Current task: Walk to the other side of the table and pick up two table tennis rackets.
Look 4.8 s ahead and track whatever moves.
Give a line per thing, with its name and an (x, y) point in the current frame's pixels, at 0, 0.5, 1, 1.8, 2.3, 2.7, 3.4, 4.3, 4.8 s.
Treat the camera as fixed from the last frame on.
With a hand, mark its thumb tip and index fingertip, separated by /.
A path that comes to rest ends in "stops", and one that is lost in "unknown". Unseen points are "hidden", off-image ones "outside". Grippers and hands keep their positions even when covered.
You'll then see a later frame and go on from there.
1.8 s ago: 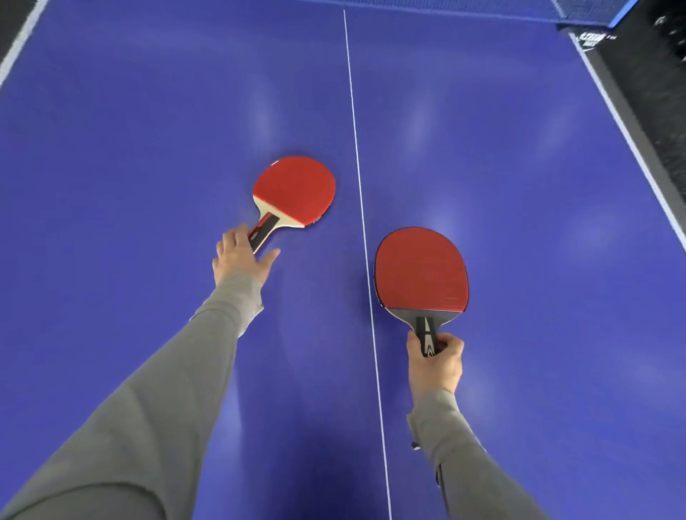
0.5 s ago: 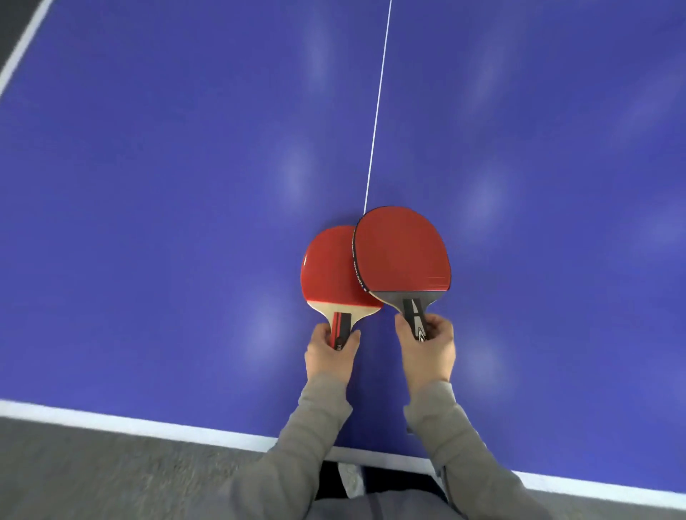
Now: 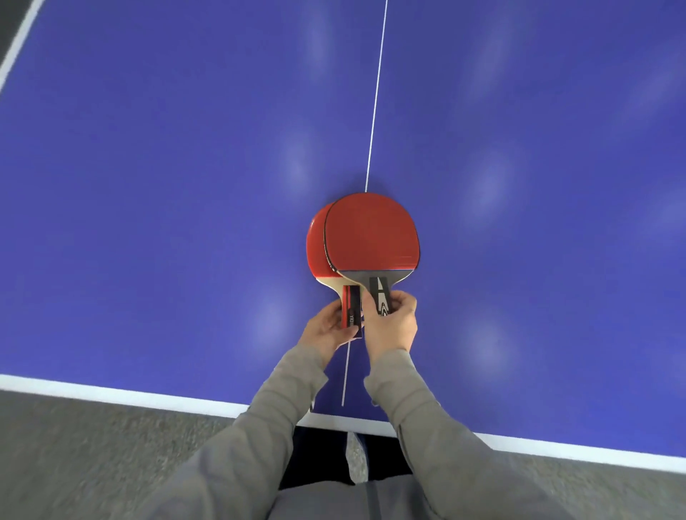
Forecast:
red racket with dark gray handle: (373, 246) (359, 245) (359, 246) (414, 275) (627, 484) outside outside outside outside
red racket with light wood neck: (324, 256) (313, 253) (311, 251) (365, 265) (598, 471) outside outside outside outside
left hand: (355, 332)/(355, 306) (359, 332)/(359, 308) (359, 346)/(361, 304) (390, 332)/(381, 328) outside outside outside outside outside
right hand: (365, 289)/(387, 293) (341, 301)/(363, 297) (353, 307)/(368, 298) (431, 427)/(453, 396) outside outside outside outside outside

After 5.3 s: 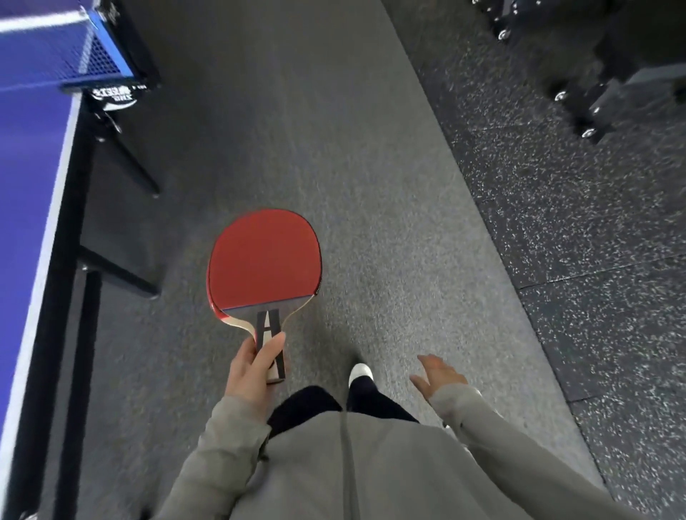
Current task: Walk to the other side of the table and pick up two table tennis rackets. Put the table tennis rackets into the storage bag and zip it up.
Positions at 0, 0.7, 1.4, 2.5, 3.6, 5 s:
red racket with dark gray handle: (266, 273) (221, 118) (203, 43) outside (2, 72) (14, 98)
red racket with light wood neck: (217, 310) (166, 40) outside outside outside outside
left hand: (282, 335)/(279, 337) (233, 129)/(231, 126) (224, 31)/(222, 24) outside (15, 17)/(17, 15) (20, 50)/(25, 66)
right hand: (411, 373)/(419, 353) (351, 179)/(359, 169) (324, 90)/(326, 91) outside outside/(34, 6) (57, 21)/(30, 12)

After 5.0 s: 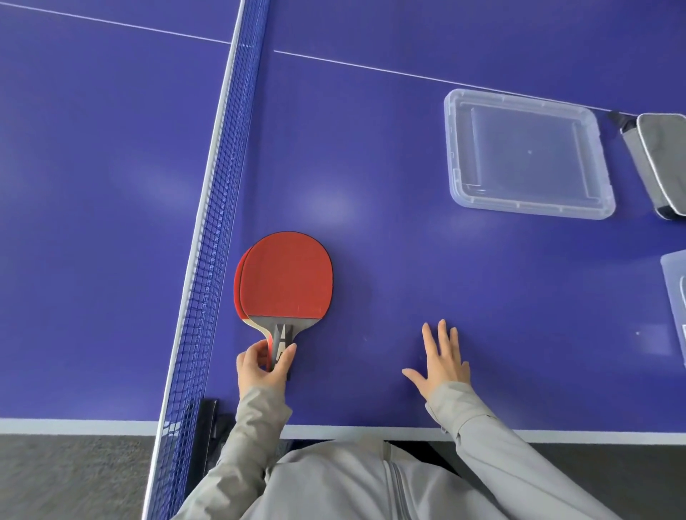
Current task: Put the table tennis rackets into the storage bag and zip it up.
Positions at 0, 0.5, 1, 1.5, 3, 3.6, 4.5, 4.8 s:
red racket with light wood neck: (240, 299) (263, 308) (301, 357) hidden hidden hidden hidden hidden
gray zippered racket bag: (661, 164) (661, 164) (661, 164) (661, 164) (661, 164) outside (627, 261) (597, 319)
left hand: (291, 345)/(275, 342) (298, 361)/(278, 357) (427, 429)/(383, 401) (660, 425)/(641, 367) outside outside (674, 253)/(658, 230) (632, 310)/(629, 278)
right hand: (405, 366)/(428, 323) (421, 374)/(441, 335) (574, 443)/(599, 409) outside outside outside outside outside

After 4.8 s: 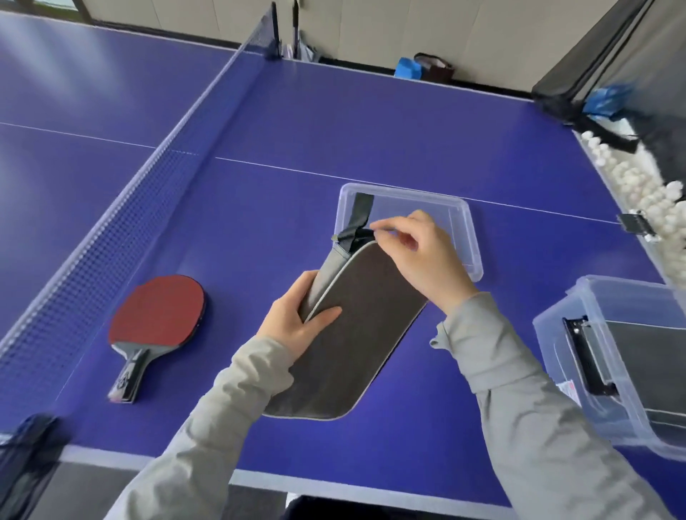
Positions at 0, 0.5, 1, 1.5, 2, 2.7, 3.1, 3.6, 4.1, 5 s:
gray zippered racket bag: (345, 327) (323, 348) (304, 315) (282, 301) (294, 291) (351, 364) (364, 349) (344, 359) (343, 372) (343, 374)
left hand: (341, 308)/(337, 282) (320, 329)/(321, 296) (268, 283)/(264, 259) (240, 279)/(229, 282) (250, 288)/(239, 301) (326, 337)/(289, 313) (375, 353)/(372, 323) (265, 375)/(263, 335) (259, 382)/(245, 343) (156, 383)/(111, 371)
right hand: (377, 229)/(369, 226) (353, 268)/(355, 265) (410, 299)/(399, 295) (388, 349)/(380, 352) (318, 383)/(313, 387) (395, 357)/(378, 355) (364, 369)/(365, 354) (415, 383)/(420, 355) (422, 406)/(442, 375) (413, 423)/(428, 385)

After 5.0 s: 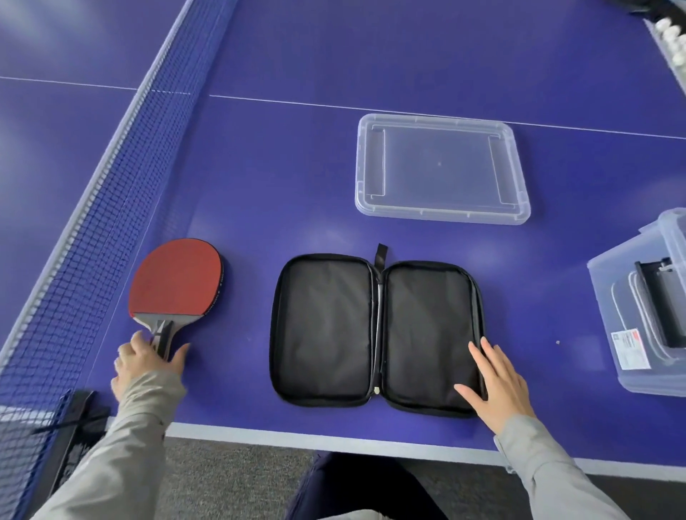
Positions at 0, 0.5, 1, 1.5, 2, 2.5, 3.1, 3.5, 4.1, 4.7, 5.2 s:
red racket with dark gray handle: (174, 288) (177, 289) (344, 303) (451, 321) (464, 320) (475, 327) (475, 327) (475, 327) hidden hidden hidden
gray zippered racket bag: (377, 333) (377, 333) (377, 333) (377, 333) (377, 333) (377, 333) (379, 332) (434, 330) (436, 336) (440, 340) (450, 347)
left hand: (188, 351)/(140, 343) (182, 344)/(162, 356) (338, 354)/(320, 361) (431, 369)/(410, 367) (437, 366)/(415, 365) (384, 363)/(351, 348) (287, 392)/(278, 364) (440, 415)/(439, 357) (410, 347)/(369, 325) (424, 335)/(400, 326) (436, 327)/(416, 322)
right hand: (458, 380)/(473, 341) (453, 393)/(475, 350) (455, 395)/(477, 351) (454, 398)/(472, 354) (457, 401)/(471, 356) (465, 404)/(478, 358) (465, 403)/(476, 358) (493, 352)/(493, 331) (480, 347)/(491, 339) (495, 349)/(492, 324) (506, 351)/(499, 324)

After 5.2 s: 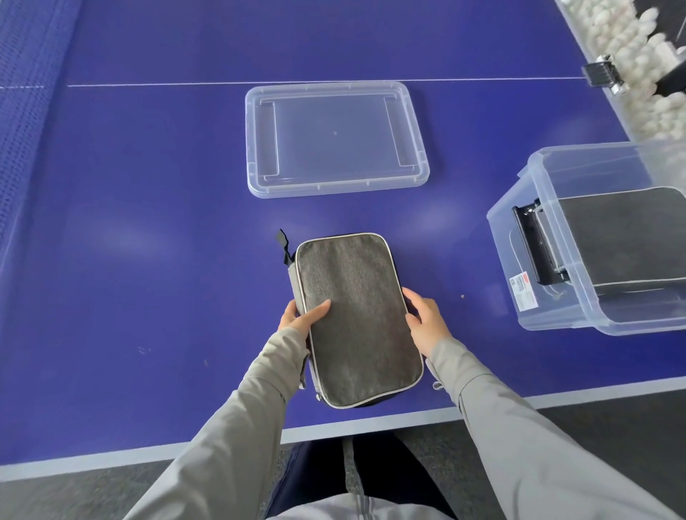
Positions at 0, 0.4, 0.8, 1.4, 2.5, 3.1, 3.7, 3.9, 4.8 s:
gray zippered racket bag: (357, 319) (352, 296) (324, 277) (312, 298) (302, 345) (266, 271) (298, 297) (307, 315) (612, 226)
left hand: (333, 304)/(318, 301) (325, 290)/(309, 296) (303, 281)/(284, 294) (279, 301)/(266, 299) (302, 335)/(300, 279) (234, 287)/(237, 281) (154, 308)/(207, 304) (200, 296)/(220, 296) (509, 248)/(472, 217)
right hand: (409, 314)/(402, 288) (394, 369)/(412, 370) (367, 346)/(378, 347) (421, 313)/(424, 315) (326, 255)/(319, 255) (355, 288)/(375, 276) (371, 307)/(391, 281) (387, 324)/(403, 291) outside

